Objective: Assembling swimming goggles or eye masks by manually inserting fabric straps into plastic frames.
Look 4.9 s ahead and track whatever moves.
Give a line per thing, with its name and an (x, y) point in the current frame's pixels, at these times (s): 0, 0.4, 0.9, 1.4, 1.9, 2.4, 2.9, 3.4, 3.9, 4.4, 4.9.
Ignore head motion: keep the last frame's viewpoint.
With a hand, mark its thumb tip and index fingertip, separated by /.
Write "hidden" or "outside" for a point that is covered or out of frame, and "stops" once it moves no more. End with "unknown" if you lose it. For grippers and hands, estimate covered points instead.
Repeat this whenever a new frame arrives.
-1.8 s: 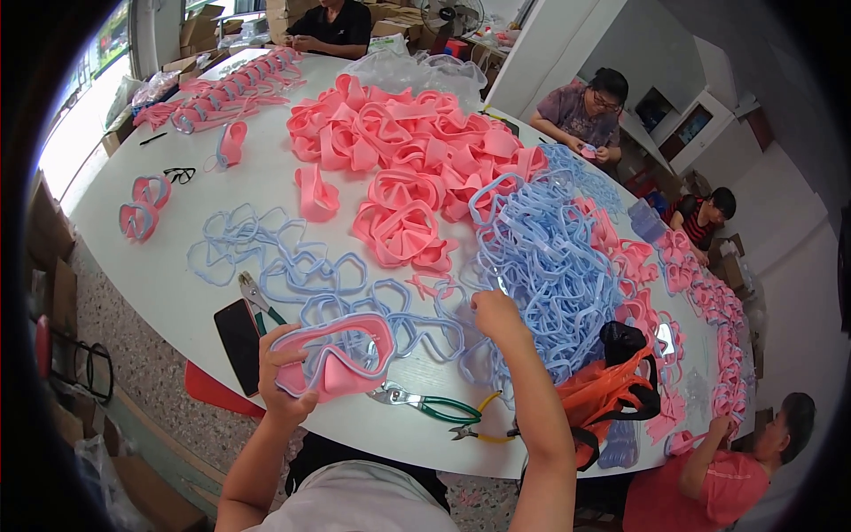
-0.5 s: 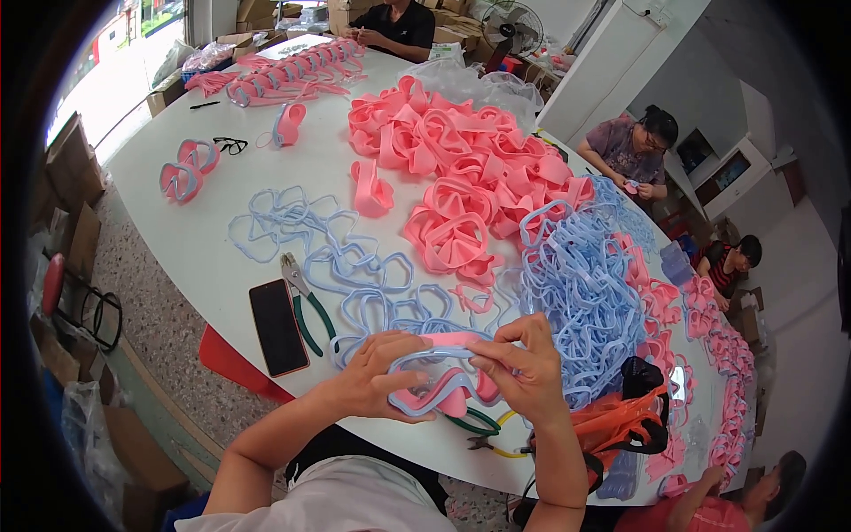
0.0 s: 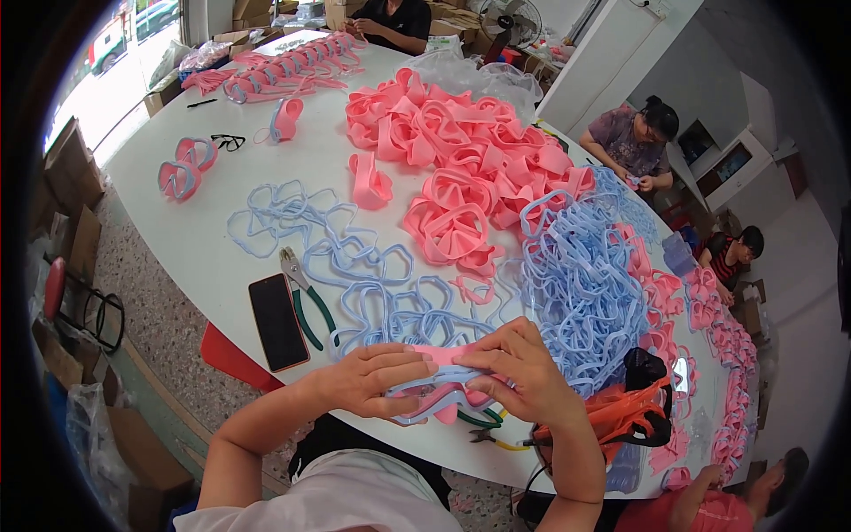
pink and blue swim mask: (443, 380) (441, 357) (448, 358) (441, 352) (408, 314) (382, 306) (388, 326) (392, 326) (393, 333) (387, 320) (371, 305)
thin light blue plastic rim: (439, 391) (441, 365) (447, 361) (440, 356) (409, 321) (385, 312) (388, 333) (393, 333) (397, 340) (393, 329) (371, 305)
green-handled slip-joint pliers: (476, 418) (476, 418) (476, 418) (476, 418) (445, 399) (487, 351) (472, 336) (472, 335) (475, 340) (473, 335) (498, 339)
left hand: (414, 395)/(416, 400) (435, 387)/(451, 350) (433, 373)/(448, 346) (420, 364)/(436, 343) (381, 331)/(388, 306) (360, 323)/(367, 301) (371, 344)/(379, 321) (378, 345)/(385, 321) (384, 352)/(390, 327) (374, 338)/(380, 316) (344, 301)/(344, 286)
right hand: (468, 387)/(464, 358) (466, 376)/(469, 350) (460, 374)/(462, 348) (459, 367)/(460, 343) (465, 419)/(467, 399) (524, 370)/(518, 350) (524, 328)/(519, 302) (527, 328)/(521, 300) (526, 324)/(524, 307) (525, 326)/(523, 309) (524, 353)/(528, 334)

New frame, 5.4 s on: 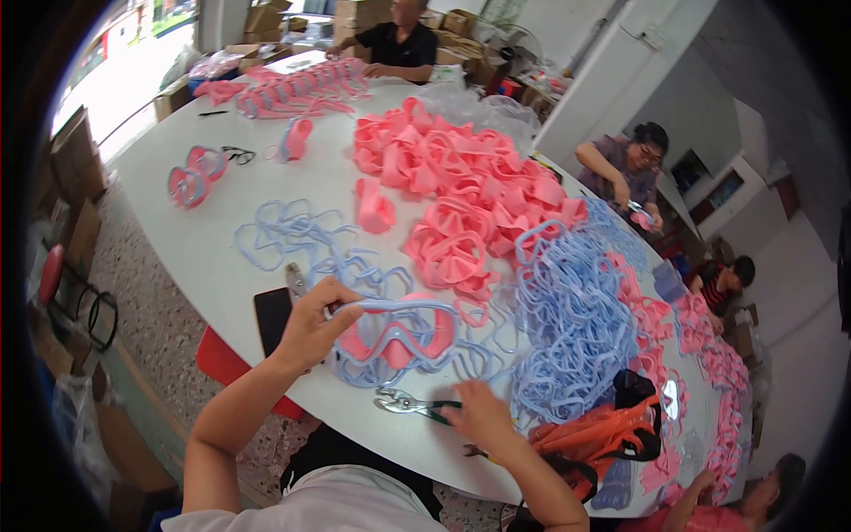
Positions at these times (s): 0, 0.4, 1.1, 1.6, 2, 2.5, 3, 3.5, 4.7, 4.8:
pink and blue swim mask: (395, 330) (417, 359) (441, 358) (442, 338) (444, 349) (445, 354) (448, 355) (440, 342) (428, 329) (434, 333)
thin light blue plastic rim: (395, 330) (417, 359) hidden hidden hidden hidden hidden hidden hidden hidden
left hand: (358, 312)/(359, 306) (376, 338)/(377, 331) (434, 345)/(441, 332) (423, 328)/(419, 309) (441, 352)/(451, 329) (441, 351)/(452, 329) (440, 330)/(445, 320) (422, 308)/(424, 297) (414, 306)/(415, 287) (429, 328)/(437, 306)
right hand: (453, 403)/(465, 383) (471, 355)/(475, 329) (453, 342)/(457, 329) (465, 338)/(476, 324) (457, 354)/(462, 336) (455, 344)/(461, 334) (456, 333)/(458, 320) (479, 334)/(476, 305) (453, 359)/(454, 342) (456, 358)/(457, 344)

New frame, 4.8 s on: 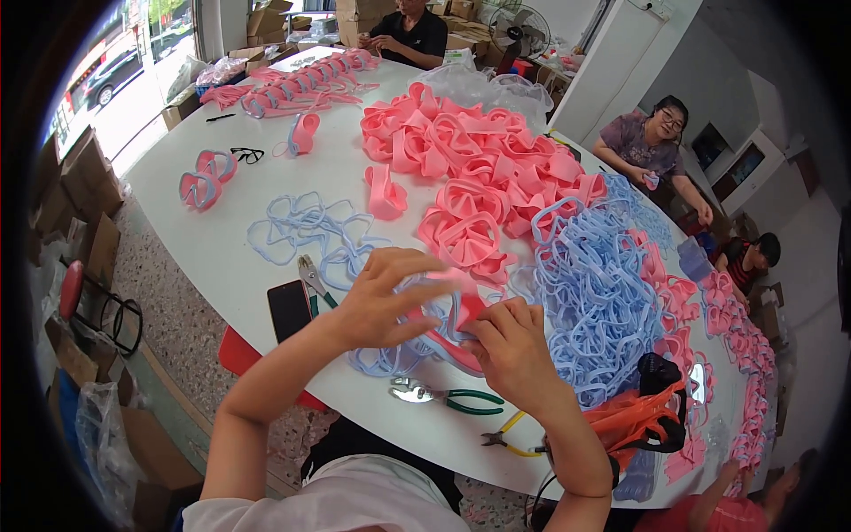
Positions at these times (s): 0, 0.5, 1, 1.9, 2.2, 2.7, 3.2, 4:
pink and blue swim mask: (445, 317) (452, 324) (463, 321) (475, 313) (479, 305) (425, 282) (399, 277) (399, 289)
green-handled slip-joint pliers: (445, 394) (445, 394) (445, 394) (445, 394) (445, 394) (446, 397) (453, 394) (507, 312)
left hand: (440, 312)/(447, 288) (434, 347)/(441, 320) (449, 341)/(454, 315) (471, 333)/(469, 315) (465, 321)/(469, 306) (421, 293)/(415, 280) (395, 286)/(388, 274) (391, 306)/(390, 288)
right hand: (471, 343)/(471, 328) (469, 346)/(466, 334) (473, 340)/(474, 325) (480, 332)/(484, 313) (480, 322)/(490, 298) (476, 430)/(479, 404) (472, 395)/(471, 383) (558, 337)/(543, 289)

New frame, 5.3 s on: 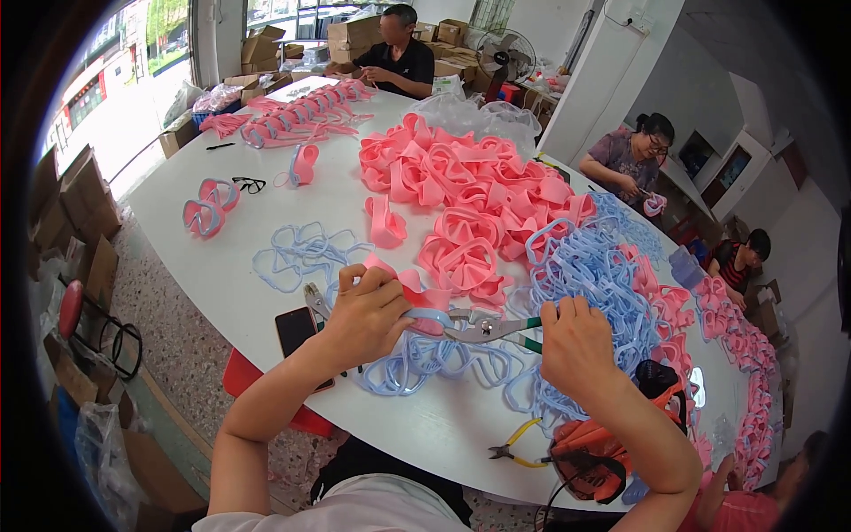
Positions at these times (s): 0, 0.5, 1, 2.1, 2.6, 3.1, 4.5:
pink and blue swim mask: (414, 306) (415, 303) (416, 304) (404, 283) (415, 266) (429, 301) (428, 327)
green-handled slip-joint pliers: (512, 329) (513, 323) (512, 327) (523, 308) (485, 331) (521, 299) (491, 322)
left hand: (406, 319)/(404, 309) (406, 318)/(407, 306) (408, 320)/(407, 307) (401, 295)/(391, 289) (414, 281)/(401, 276) (427, 306)/(418, 295) (415, 295)/(420, 277)
right hand: (552, 337)/(553, 325) (561, 341)/(556, 310) (557, 343)/(553, 320) (544, 344)/(547, 320) (498, 364)/(506, 343) (554, 316)/(556, 281) (541, 340)/(533, 316)

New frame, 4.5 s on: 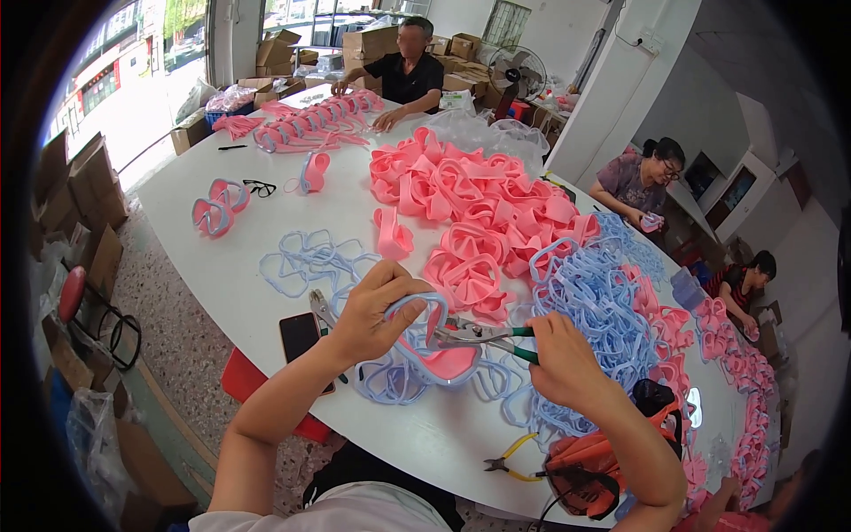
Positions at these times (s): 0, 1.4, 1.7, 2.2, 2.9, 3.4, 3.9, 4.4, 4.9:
pink and blue swim mask: (433, 338) (452, 359) (467, 360) (491, 340) (479, 340) (479, 328) (480, 323) (487, 337) (496, 339)
green-handled slip-joint pliers: (495, 335) (461, 427) stops
left hand: (422, 306)/(428, 289) (461, 316)/(467, 309) (476, 310)/(481, 307) (468, 329)/(470, 300) (462, 327)/(477, 303) (477, 366)/(475, 357) (473, 382)/(481, 381) (437, 326)/(433, 294) (452, 345)/(449, 321)
right hand: (541, 356)/(535, 332) (484, 353)/(482, 345) (496, 350)/(480, 343) (533, 349)/(515, 324) (517, 353)/(520, 332) (502, 369)/(526, 347) (507, 369)/(531, 349) (528, 377)/(544, 352) (528, 367)/(551, 340)

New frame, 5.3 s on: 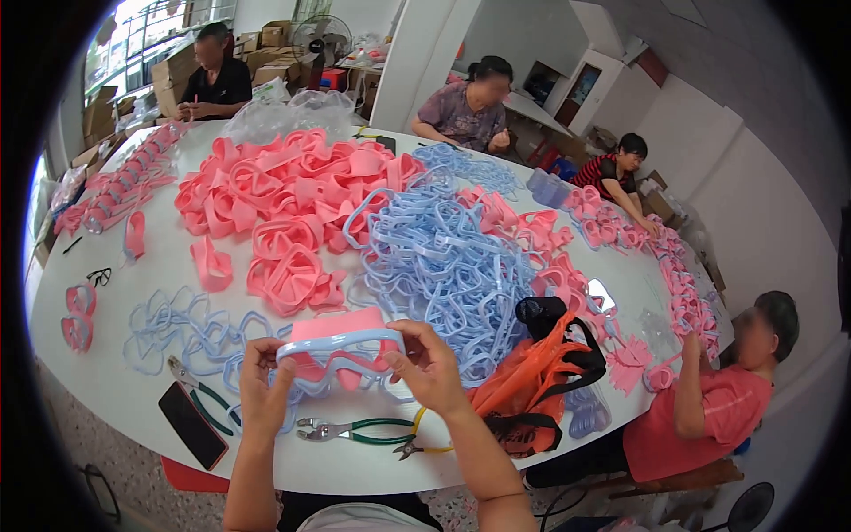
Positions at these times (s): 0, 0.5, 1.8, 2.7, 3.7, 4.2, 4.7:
pink and blue swim mask: (340, 348) (603, 278) hidden hidden hidden hidden hidden
pink silicone mask skirt: (285, 282) (285, 282) (279, 285) (245, 349) (268, 485) (261, 502) (264, 498)
light blue mask frame: hidden hidden (225, 419) (225, 419) (313, 406) (281, 487) (287, 472)
left hand: (290, 363)/(277, 345) (258, 388)/(254, 368) unknown
right hand: (392, 351)/(396, 324) (599, 290)/(609, 283) (298, 311)/(292, 305) (390, 319)/(360, 285) (347, 378)/(341, 350) (319, 451)/(293, 421) (316, 426)/(311, 393)

